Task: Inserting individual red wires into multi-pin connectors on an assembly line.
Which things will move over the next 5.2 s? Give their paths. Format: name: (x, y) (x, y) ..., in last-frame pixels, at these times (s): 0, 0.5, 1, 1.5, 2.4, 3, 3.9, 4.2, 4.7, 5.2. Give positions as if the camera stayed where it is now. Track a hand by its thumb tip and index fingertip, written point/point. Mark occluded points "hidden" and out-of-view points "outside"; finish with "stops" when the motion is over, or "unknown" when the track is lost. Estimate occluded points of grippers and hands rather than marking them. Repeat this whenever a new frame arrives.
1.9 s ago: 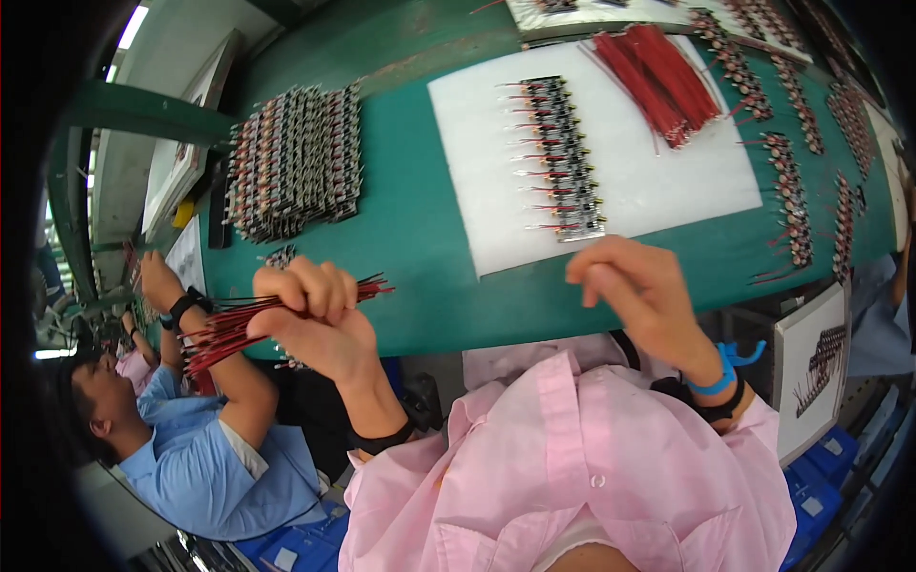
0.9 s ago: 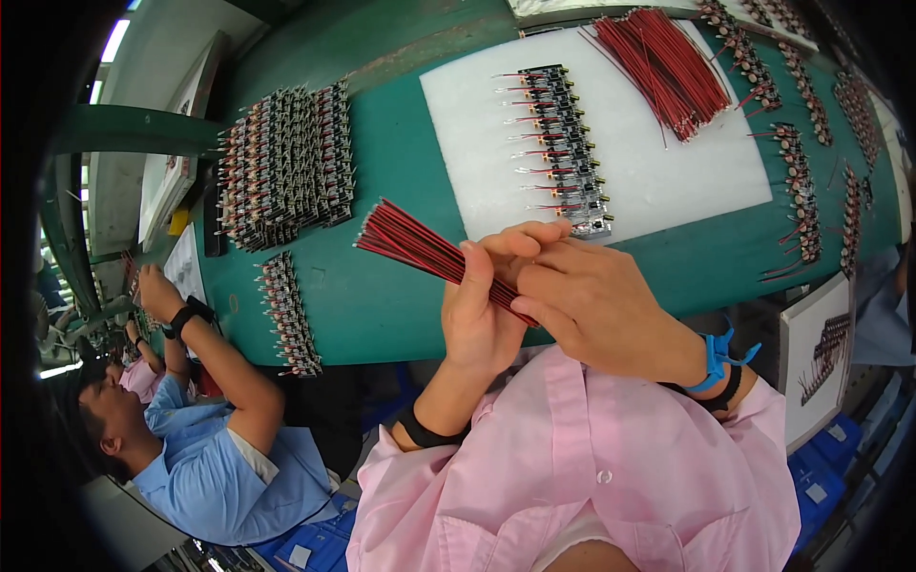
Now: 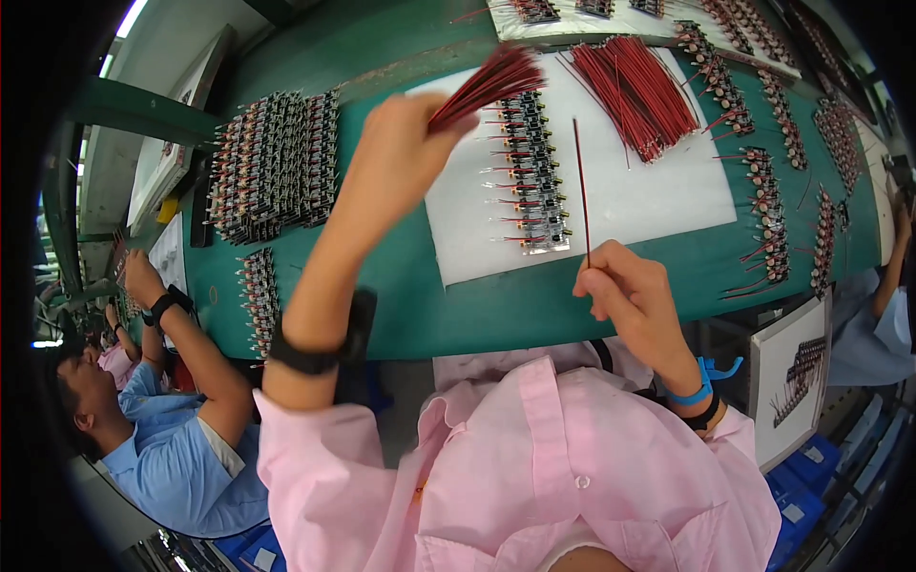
bundle of red wires: (461, 103) (476, 70) (386, 106) (531, 275) (533, 394) (485, 400) (533, 351) (529, 357) (520, 364) (526, 366)
circuit board strip with connectors: (531, 166) (521, 173) (490, 192) stops
single red wire: (582, 193) (580, 187) (622, 195) (631, 176) (649, 183) (652, 183) (637, 189) (661, 205) (633, 246) (634, 232)
left hand: (461, 133)/(457, 143) (479, 95)/(463, 95) (414, 133)/(404, 141) (528, 286)/(532, 263) (556, 345)/(512, 347) (518, 357)/(467, 348) (556, 312)/(515, 313) (553, 311)/(509, 315) (552, 319)/(500, 322) (555, 322)/(503, 326)
right hand: (585, 278)/(592, 287) (585, 253)/(589, 276) (586, 244)/(579, 253) (555, 259)/(555, 254) (594, 230)/(598, 228) (595, 227)/(598, 225) (584, 226)/(589, 225) (593, 225)/(595, 222) (584, 240)/(584, 234) (581, 245)/(583, 235)

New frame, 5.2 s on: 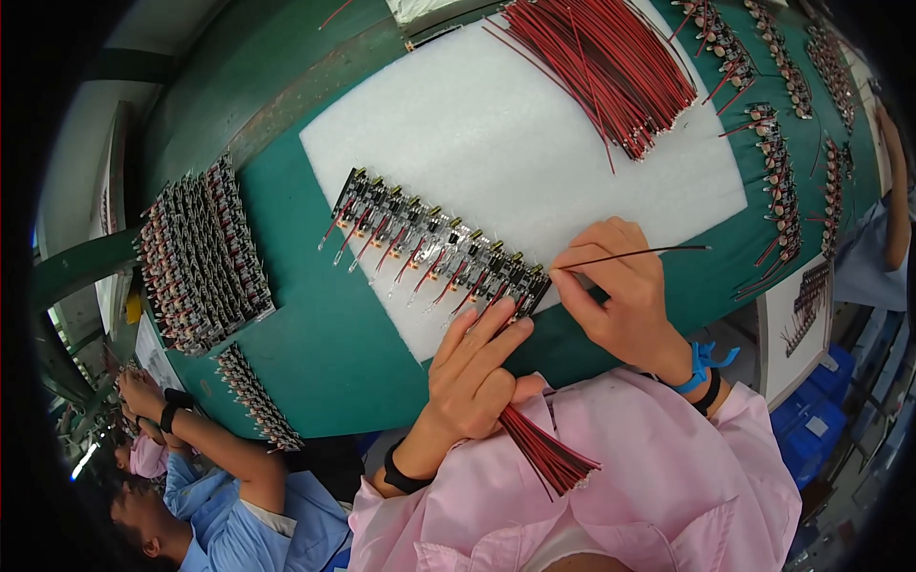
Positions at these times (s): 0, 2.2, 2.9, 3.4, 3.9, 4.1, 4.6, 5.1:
bundle of red wires: (527, 433) hidden (559, 398) (562, 396) (563, 396) (563, 396) (560, 398) (322, 388)
circuit board strip with connectors: (441, 243) hidden (449, 215) (451, 210) (453, 208) (454, 207) (454, 206) (434, 239)
single red wire: (630, 253) (639, 210) (646, 234) (644, 226) (644, 232) (641, 234) (612, 292) (553, 365)
right hand: (566, 275)/(566, 270) (576, 244)/(585, 245) (581, 248)/(580, 244) (578, 247)/(582, 242) (577, 244)/(584, 241) (576, 244)/(582, 242) (575, 255)/(575, 256) (569, 272)/(565, 271)

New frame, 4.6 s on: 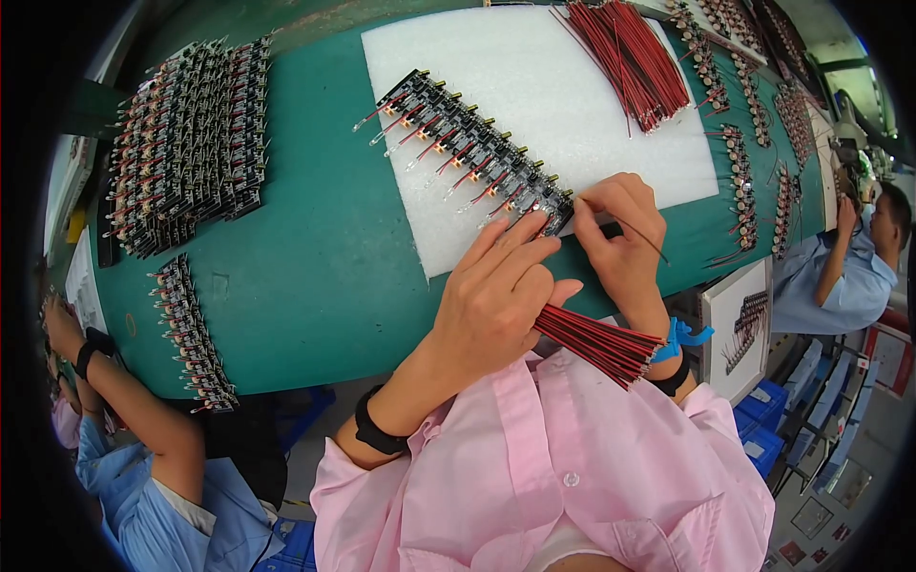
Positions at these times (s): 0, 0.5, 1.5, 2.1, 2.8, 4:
bundle of red wires: (572, 332) (318, 274) (436, 153) (362, 148) (441, 173) (339, 318)
single red wire: (627, 226) (569, 292) (530, 286) stops
single red wire: hidden hidden (474, 81) (645, 102) (601, 85) (623, 119)
left hand: (568, 285)/(531, 290) (360, 240)/(411, 286) (484, 134)/(520, 134) (428, 150)/(456, 155) (502, 190)/(503, 198) (405, 268)/(404, 298)
right hand: (585, 203)/(588, 200) (583, 213)/(584, 206) (527, 177)/(532, 177) (576, 146)/(577, 160) (527, 170)/(530, 178) (568, 180)/(576, 186)

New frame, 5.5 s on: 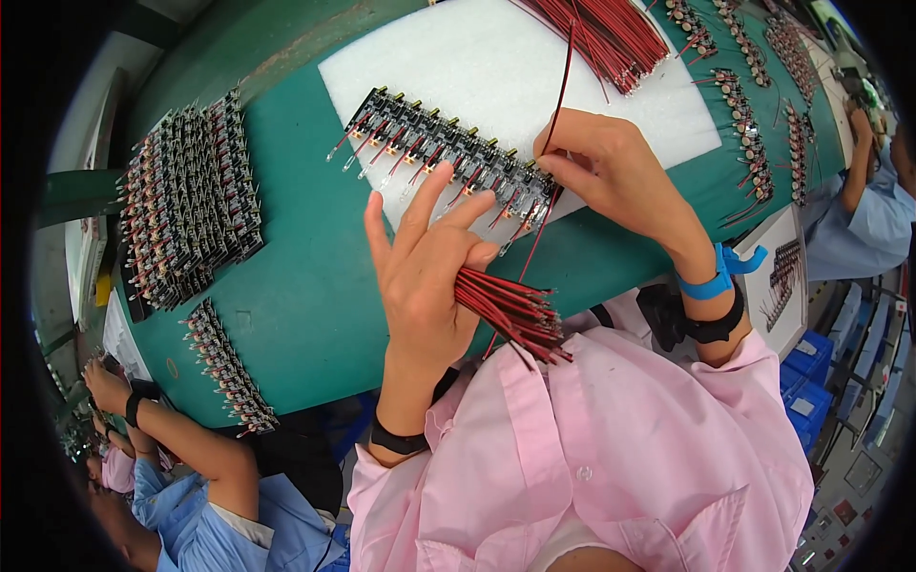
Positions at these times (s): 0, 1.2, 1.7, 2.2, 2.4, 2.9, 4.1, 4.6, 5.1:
bundle of red wires: (494, 303) (306, 368) (282, 346) (294, 209) (329, 191) (343, 123) (397, 74) (405, 80) (475, 100)
single red wire: (563, 89) (547, 84) (545, 211) (520, 268) stops
single red wire: hidden hidden hidden hidden hidden (360, 90) outside outside (537, 75)
left hand: (484, 241)/(472, 256) (356, 304)/(389, 319) (301, 304)/(355, 319) (312, 206)/(346, 205) (336, 163)/(379, 147) (356, 84)/(421, 60) (457, 90)/(462, 101) (462, 101)/(463, 108) (490, 135)/(490, 145)
right hand: (548, 162)/(549, 152) (545, 165)/(555, 163) (553, 183)/(548, 173) (571, 170)/(559, 166) (540, 138)/(537, 141) (447, 120)/(456, 124) (468, 64)/(469, 81) (466, 76)/(478, 91) (524, 141)/(535, 144)

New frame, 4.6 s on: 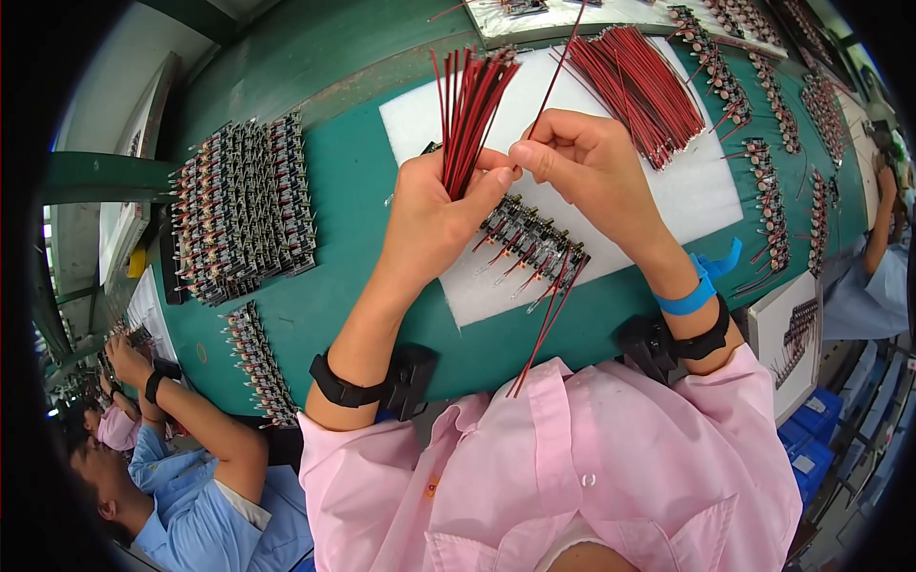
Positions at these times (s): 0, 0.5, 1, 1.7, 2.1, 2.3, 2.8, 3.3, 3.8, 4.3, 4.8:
bundle of red wires: (462, 143) (523, 170) (491, 143) (495, 143) (494, 143) (494, 143) (491, 141) (456, 127) (438, 148) (412, 134) (477, 142)
circuit board strip with connectors: (505, 222) (505, 222) (498, 218) (495, 220) (493, 221) (493, 221) (489, 221) (484, 216) (500, 226) stops
single red wire: (555, 74) (583, 156) (612, 141) (613, 163) (613, 149) (612, 149) (604, 191) (528, 284) (499, 318) stops
single red wire: hidden hidden hidden hidden hidden hidden hidden hidden (437, 123) (517, 114) (561, 93)
left hand: (511, 171)/(511, 175) (533, 205)/(531, 211) (517, 174)/(515, 199) (520, 172)/(521, 186) (522, 170)/(523, 184) (520, 171)/(522, 185) (518, 167)/(519, 183) (496, 144)/(506, 169) (462, 121)/(510, 132) (449, 127)/(487, 143) (522, 171)/(524, 190)
right hand: (517, 150)/(526, 162) (561, 211)/(571, 213) (571, 215)/(582, 220) (571, 218)/(583, 221) (572, 214)/(580, 216) (571, 214)/(580, 216) (574, 221)/(574, 213) (569, 235)/(571, 231) (506, 185)/(515, 191) (522, 163)/(525, 176) (537, 155)/(542, 165)

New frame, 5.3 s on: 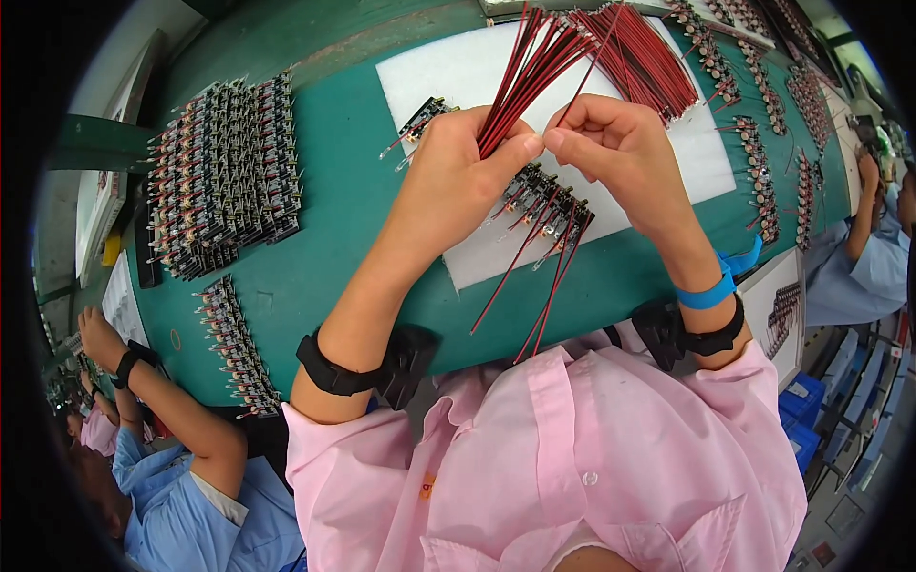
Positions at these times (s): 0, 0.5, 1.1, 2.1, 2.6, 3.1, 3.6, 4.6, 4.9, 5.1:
bundle of red wires: (508, 107) (498, 94) (496, 93) (497, 94) (498, 96) (484, 89) (470, 82) (412, 85) (395, 83) (410, 77)
circuit board strip with connectors: (515, 182) (509, 171) (507, 170) (506, 170) (506, 171) (502, 169) stops
single red wire: (587, 71) (589, 86) (591, 86) (590, 93) (579, 86) (588, 90) (559, 125) (490, 243) stops
single red wire: hidden hidden hidden hidden hidden hidden hidden (416, 63) (440, 73) outside
left hand: (535, 137)/(520, 158) (517, 116)/(505, 147) (514, 121)/(501, 144) (510, 118)/(510, 136) (511, 120)/(511, 134) unknown
right hand: (550, 136)/(556, 146) (557, 163)/(567, 170) (556, 160)/(566, 167) (556, 162)/(569, 165) (558, 161)/(566, 160) (557, 168)/(564, 161) (557, 177)/(563, 172) (481, 107)/(491, 117) (488, 95)/(495, 109) (498, 80)/(506, 95)

